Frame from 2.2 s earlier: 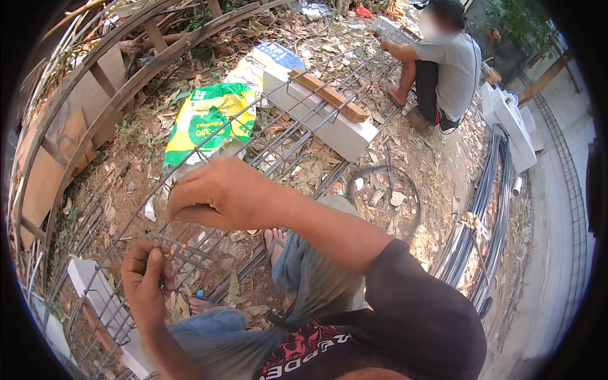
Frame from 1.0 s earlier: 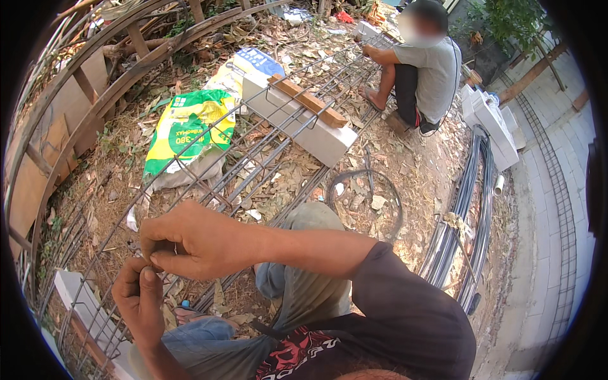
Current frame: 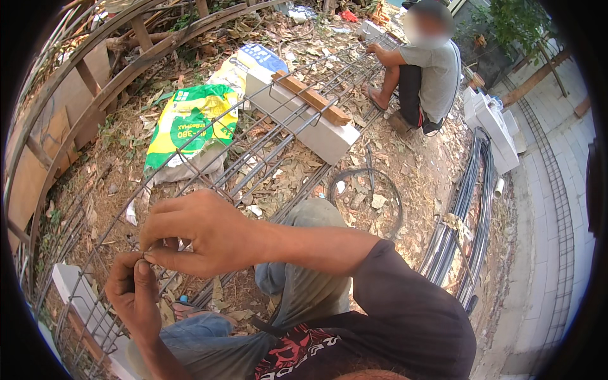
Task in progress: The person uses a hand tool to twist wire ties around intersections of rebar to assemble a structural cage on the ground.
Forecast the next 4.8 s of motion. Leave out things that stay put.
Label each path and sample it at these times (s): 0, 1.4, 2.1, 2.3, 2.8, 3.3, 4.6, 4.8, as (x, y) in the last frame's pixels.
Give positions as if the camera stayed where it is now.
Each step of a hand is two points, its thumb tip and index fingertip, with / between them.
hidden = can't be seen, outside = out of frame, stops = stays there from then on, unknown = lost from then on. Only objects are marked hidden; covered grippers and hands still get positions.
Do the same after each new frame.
thin tie wire: (144, 255) hidden (122, 230) (94, 236) (126, 266) hidden (147, 316) (127, 306)
left hand: (139, 261)/(146, 263) (164, 280)/(173, 272) (113, 238)/(127, 237) (83, 232)/(93, 224) (76, 264)/(87, 264) (87, 262)/(103, 262) (63, 257)/(70, 252) (52, 258)/(59, 245)
right hand: (161, 255)/(155, 247) (181, 337)/(115, 247) (155, 296)/(141, 266) (182, 286)/(175, 277) (120, 222)/(117, 212) (160, 230)/(166, 242) (175, 320)/(186, 330) (179, 323)/(189, 332)

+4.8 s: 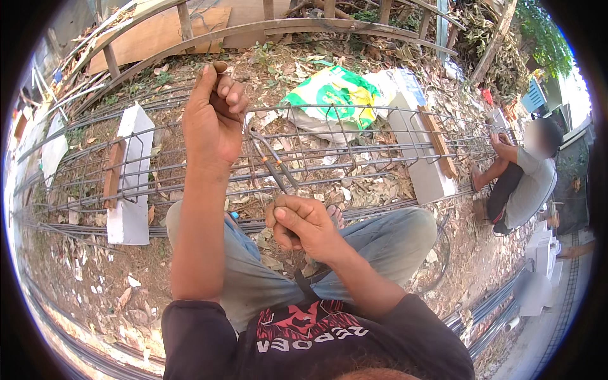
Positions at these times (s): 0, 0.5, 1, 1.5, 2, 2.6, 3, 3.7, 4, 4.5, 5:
thin tie wire: (255, 157) (288, 161) (338, 82) (268, 147) (341, 157) (326, 164) (324, 168) (349, 150) (303, 171) (312, 183) (316, 182)
left hand: (220, 67)/(239, 68) (275, 76)/(278, 102) (328, 82)/(307, 116) (215, 49)/(216, 80) (322, 102)/(338, 126) (322, 83)/(315, 114) (308, 72)/(302, 104) (323, 78)/(312, 118) (279, 63)/(274, 100) (300, 76)/(295, 114) (293, 78)/(290, 115)
right hand: (280, 208)/(273, 223) (308, 203)/(307, 201) (285, 235)/(289, 232) (297, 214)/(286, 225) (336, 171)/(330, 176) (332, 187)/(316, 201) (333, 198)/(322, 204) (354, 166)/(357, 166) (310, 224)/(316, 215) (309, 219)/(319, 210) (316, 216)/(325, 204)

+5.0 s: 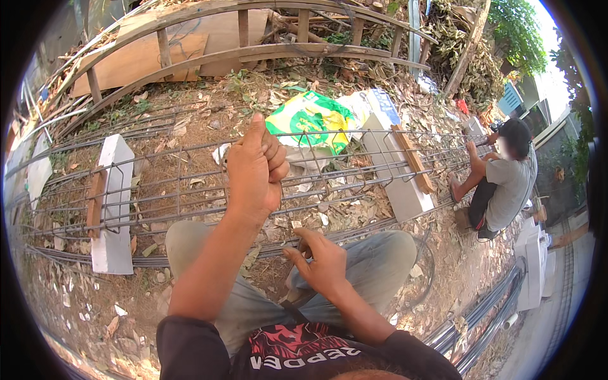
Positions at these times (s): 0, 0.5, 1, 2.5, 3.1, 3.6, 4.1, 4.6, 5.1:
steel tying pincers with orange-banded dark handles: (264, 203) (264, 203) (264, 203) (264, 203) (264, 203) (264, 203) (264, 203) (265, 185) (364, 188)
thin tie wire: (286, 214) (270, 207) (264, 205) (219, 128) (311, 169) (311, 196) (311, 214) (314, 208) hidden
left hand: (258, 115)/(256, 151) (237, 119)/(243, 148) (239, 131)/(239, 159) (205, 115)/(212, 136) (297, 175)/(305, 201) (299, 184)/(286, 185) (250, 201)/(232, 203) (262, 191)/(249, 199) (320, 219)/(310, 207)
right hand: (289, 246)/(298, 233) (278, 241)/(282, 229) (266, 248)/(273, 241) (218, 295)/(216, 282) (321, 164)/(317, 156) (475, 135)/(468, 113) (322, 220)/(312, 212) (321, 207)/(312, 207) (356, 178)/(360, 179)

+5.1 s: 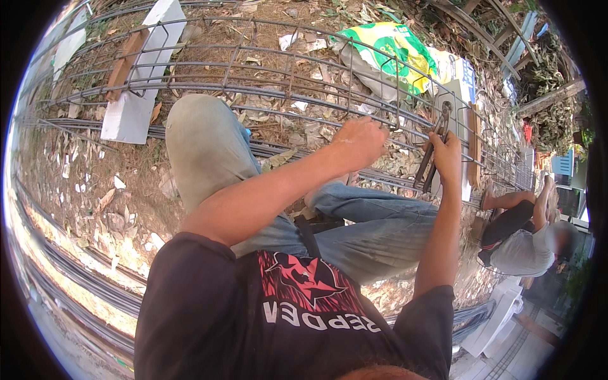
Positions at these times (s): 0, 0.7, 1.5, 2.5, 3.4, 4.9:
steel tying pincers with orange-banded dark handles: (435, 144) (424, 124) stops
thin tie wire: hidden hidden (328, 120) (339, 112) (353, 101) (347, 124)
left hand: (380, 151)/(374, 133) (341, 114)/(333, 104) (340, 110)/(328, 103) (345, 111)/(336, 106) (347, 112)/(344, 106) (346, 105)/(342, 102)
right hand: (431, 131)/(432, 133) (453, 119)/(450, 118) (331, 134)/(326, 129) (339, 123)/(334, 117) (358, 103)/(361, 102) (336, 153)/(339, 150)

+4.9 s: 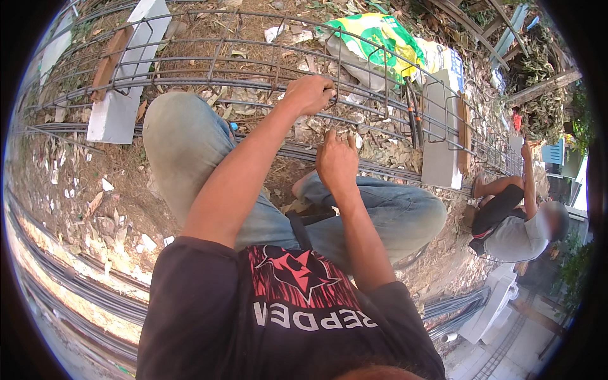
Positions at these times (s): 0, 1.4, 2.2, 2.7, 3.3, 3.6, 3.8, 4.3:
steel tying pincers with orange-banded dark handles: (414, 113) (414, 113) (412, 105) (358, 149) (349, 134) (362, 134) (373, 112) (358, 135)
thin tie wire: (335, 114) (343, 99) (340, 93) (343, 105) stops
left hand: (334, 95)/(330, 92) (338, 102)/(329, 97) (347, 86)/(332, 88) (350, 87)/(329, 100) stops
right hand: (325, 144)/(328, 141) (349, 105)/(351, 108) (407, 114)/(421, 108) (355, 159)/(357, 150) (351, 154)/(357, 131) (368, 152)/(375, 136) (388, 127)/(395, 112) (367, 159)/(380, 145)

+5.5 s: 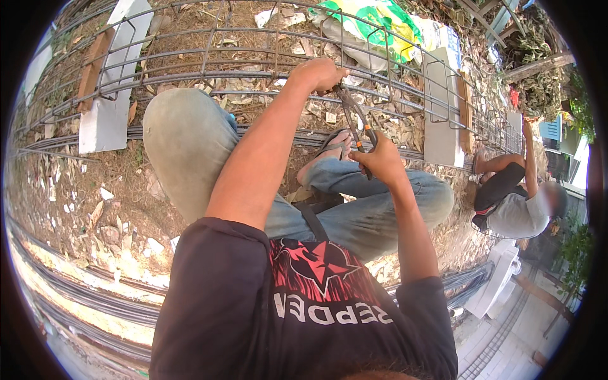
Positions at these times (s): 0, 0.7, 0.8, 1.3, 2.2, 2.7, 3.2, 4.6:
steel tying pincers with orange-banded dark handles: (359, 125) (371, 108) (371, 107) (366, 112) (356, 130) (357, 119) (352, 125) (365, 136)
thin tie wire: (338, 86) (342, 86) (343, 86) (343, 85) (340, 87) (337, 86) (334, 84) (354, 100)
left hand: (348, 74)/(327, 86) (349, 71)/(327, 87) (350, 71)/(327, 87) (350, 71)/(327, 87) (350, 70)/(327, 84) (348, 71)/(324, 83) (346, 69)/(318, 81) (354, 92)/(349, 108)
right hand: (356, 152)/(366, 141) (389, 127)/(393, 118) (389, 127)/(393, 117) (385, 134)/(386, 119) (347, 148)/(357, 150) (359, 138)/(371, 138) (347, 147)/(362, 133) (364, 138)/(346, 131)

